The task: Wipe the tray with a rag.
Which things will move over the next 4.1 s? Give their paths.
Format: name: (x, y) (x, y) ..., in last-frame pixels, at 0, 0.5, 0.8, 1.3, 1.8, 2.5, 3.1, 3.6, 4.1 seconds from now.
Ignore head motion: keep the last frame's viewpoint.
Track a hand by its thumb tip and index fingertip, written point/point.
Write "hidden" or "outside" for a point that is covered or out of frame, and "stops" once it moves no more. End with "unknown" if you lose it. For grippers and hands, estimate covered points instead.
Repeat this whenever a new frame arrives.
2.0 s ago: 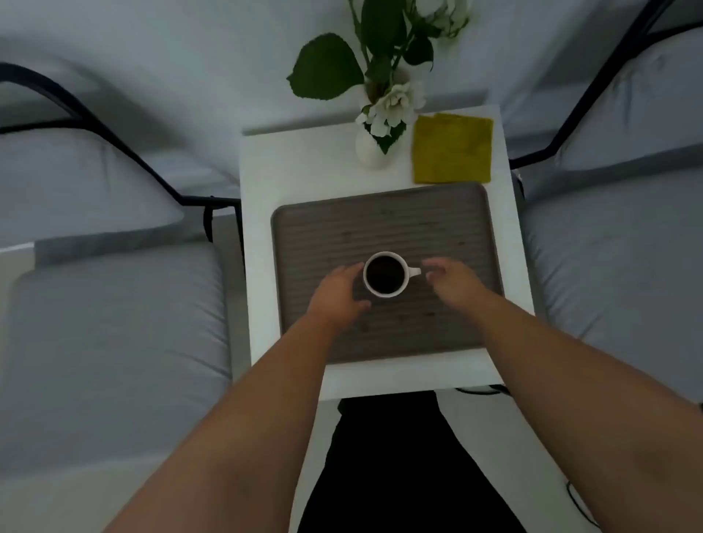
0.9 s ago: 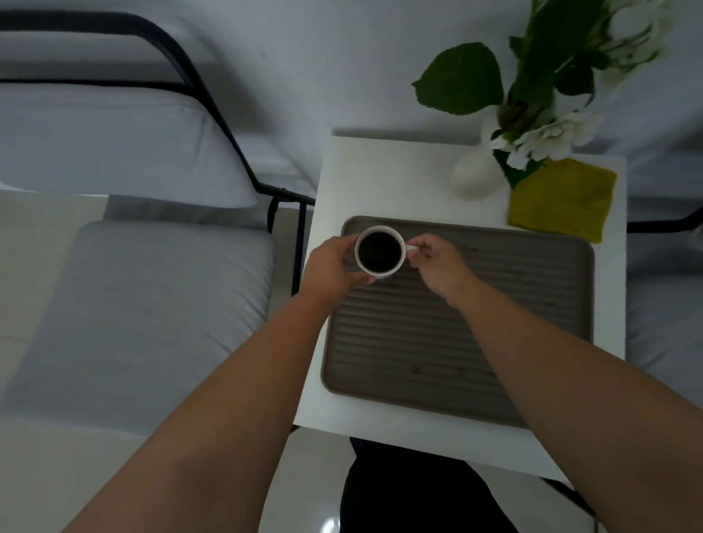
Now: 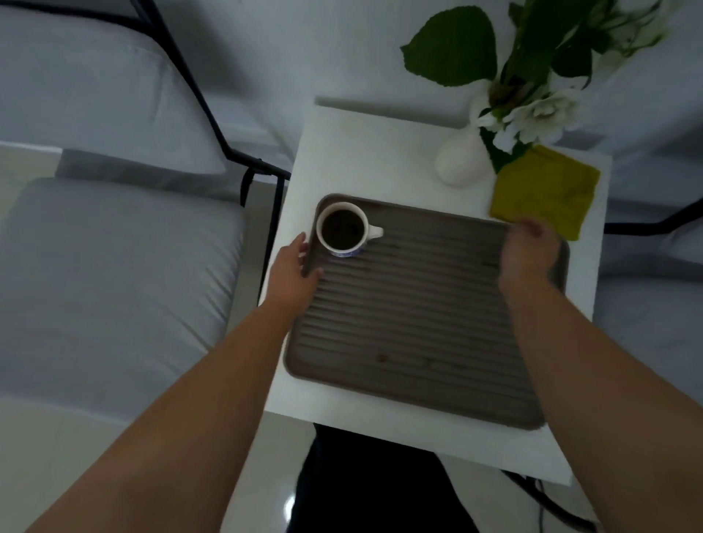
yellow rag: (545, 191) (542, 184) (579, 190) (449, 282) (477, 290) (498, 289) (535, 294) (453, 271) (443, 289)
left hand: (318, 273)/(300, 237) (306, 266)/(311, 245) (306, 268)/(309, 247) (299, 281)/(299, 248) stops
right hand: (522, 228)/(515, 217) (548, 217)/(554, 224) (592, 190)/(605, 178) (402, 289)/(391, 269) (451, 275)/(443, 257) (470, 265)/(465, 249) (494, 270)/(529, 252) (455, 268)/(452, 245) (416, 285)/(425, 250)

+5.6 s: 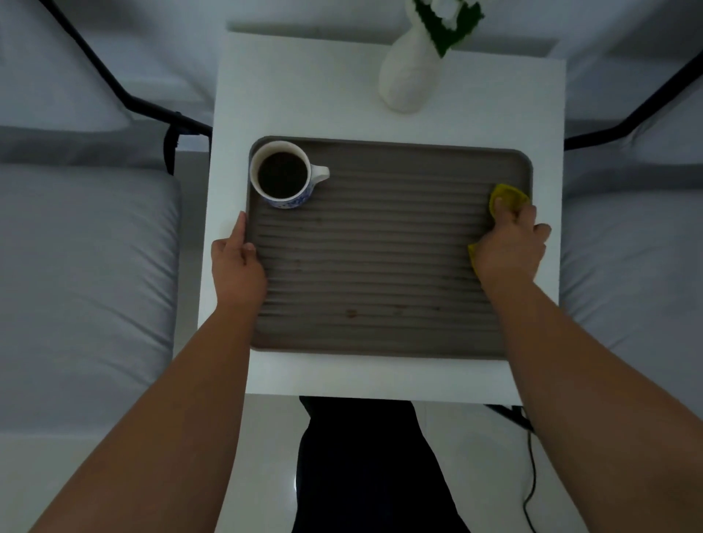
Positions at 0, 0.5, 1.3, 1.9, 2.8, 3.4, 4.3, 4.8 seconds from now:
yellow rag: (500, 223) (368, 220) (370, 192) (427, 253) (480, 286) (315, 267) (449, 296) (311, 274)
right hand: (487, 244)/(502, 202) (361, 237)/(351, 202) (365, 204)/(352, 173) (401, 249)/(409, 209) (495, 281)/(500, 240) (282, 260)/(277, 230) (445, 285)/(477, 254) (283, 271)/(277, 235)

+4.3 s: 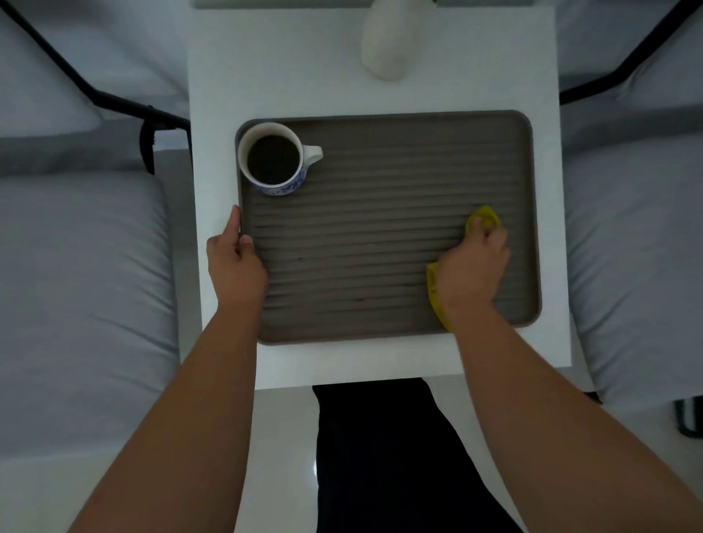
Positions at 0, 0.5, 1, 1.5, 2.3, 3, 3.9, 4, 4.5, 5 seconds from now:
yellow rag: (457, 267) (314, 260) (490, 276) (467, 226) (406, 241) (484, 232) (333, 247) (335, 239) (488, 280) (337, 285)
right hand: (452, 257)/(481, 221) (284, 261)/(273, 223) (509, 269)/(511, 230) (446, 231)/(449, 198) (404, 235)/(410, 190) (503, 209)/(515, 184) (312, 255)/(286, 236) (344, 265)/(320, 245) (506, 274)/(517, 237) (306, 282)/(306, 245)

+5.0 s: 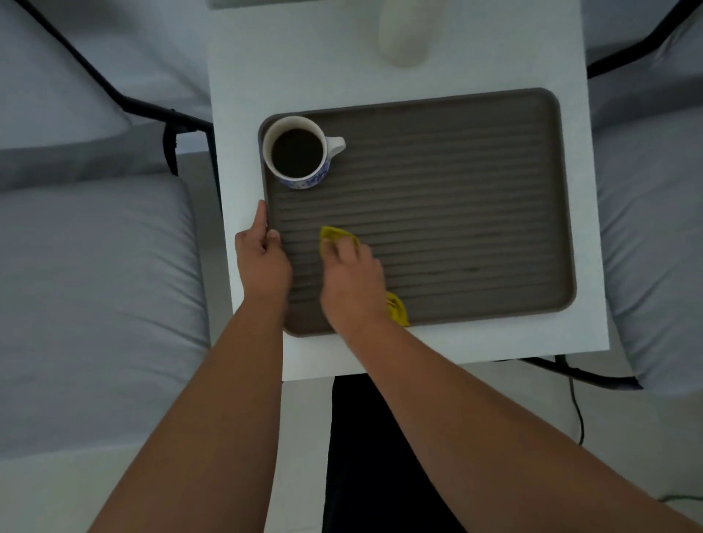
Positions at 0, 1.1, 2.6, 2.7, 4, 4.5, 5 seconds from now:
yellow rag: (364, 275) (491, 288) (363, 294) (413, 291) (349, 284) (507, 292) (310, 289)
left hand: (270, 232)/(259, 200) (269, 234)/(257, 204) (267, 236)/(259, 205) (268, 236)/(258, 206) (268, 273)/(270, 248) (265, 273)/(273, 278) (268, 272)/(275, 282)
right hand: (333, 273)/(330, 237) (510, 279)/(515, 246) (359, 276)/(349, 250) (419, 275)/(406, 251) (349, 275)/(327, 249) (524, 277)/(515, 255) (301, 311)/(287, 291)

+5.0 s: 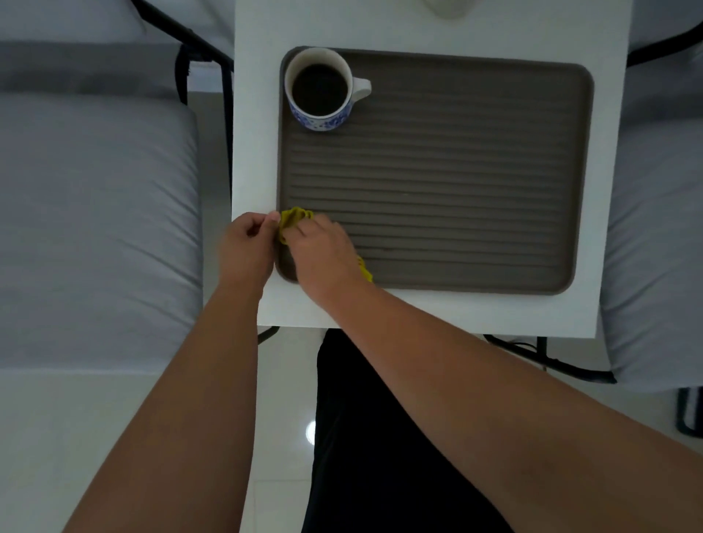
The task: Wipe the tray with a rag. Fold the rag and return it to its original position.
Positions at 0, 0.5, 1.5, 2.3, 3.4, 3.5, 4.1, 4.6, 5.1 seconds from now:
yellow rag: (314, 236) (445, 269) (346, 268) (550, 238) (347, 164) (393, 184) (548, 166) (684, 130) outside
gray-brown ribbed tray: (432, 171) (432, 171) (432, 171) (432, 171) (439, 147) stops
left hand: (274, 213)/(280, 224) (273, 210)/(277, 226) (272, 210)/(276, 227) (276, 213)/(279, 202) (280, 214)/(276, 181) (281, 215)/(278, 182) (288, 208)/(282, 176) (577, 158)/(601, 38) outside
right hand: (303, 257)/(291, 236) (451, 297)/(439, 264) (323, 277)/(304, 271) (565, 224)/(555, 224) (351, 156)/(341, 122) (398, 147)/(391, 120) (602, 122)/(590, 120) outside outside

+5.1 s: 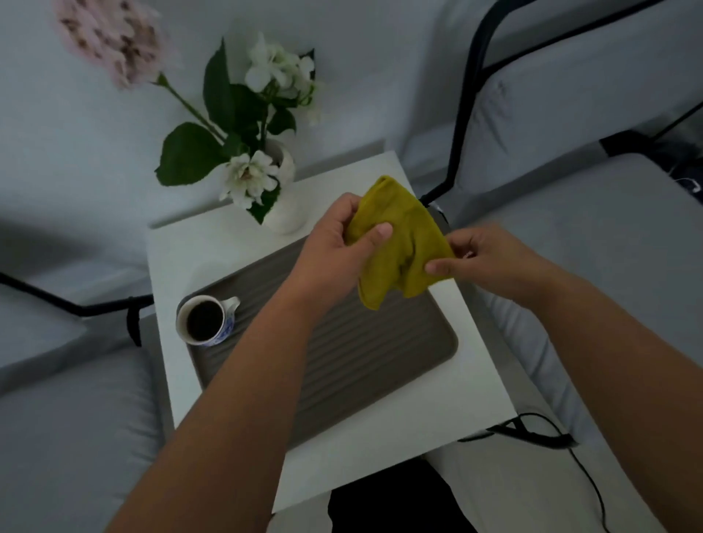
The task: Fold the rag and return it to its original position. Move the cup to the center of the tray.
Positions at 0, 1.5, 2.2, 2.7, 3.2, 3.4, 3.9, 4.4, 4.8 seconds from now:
yellow rag: (395, 242) (195, 251) (209, 246) stops
left hand: (390, 225)/(381, 222) (166, 261)/(164, 230) (181, 278)/(179, 256) (181, 370)/(189, 362) (191, 396)/(206, 394) (192, 395)/(207, 394) (195, 391)/(206, 397) stops
right hand: (422, 267)/(420, 256) (212, 229)/(207, 206) (235, 249)/(257, 255) (398, 267)/(417, 244) (418, 281)/(422, 273) (417, 284)/(423, 275) (407, 306)/(419, 280) (241, 311)/(240, 294) (241, 307)/(235, 313)

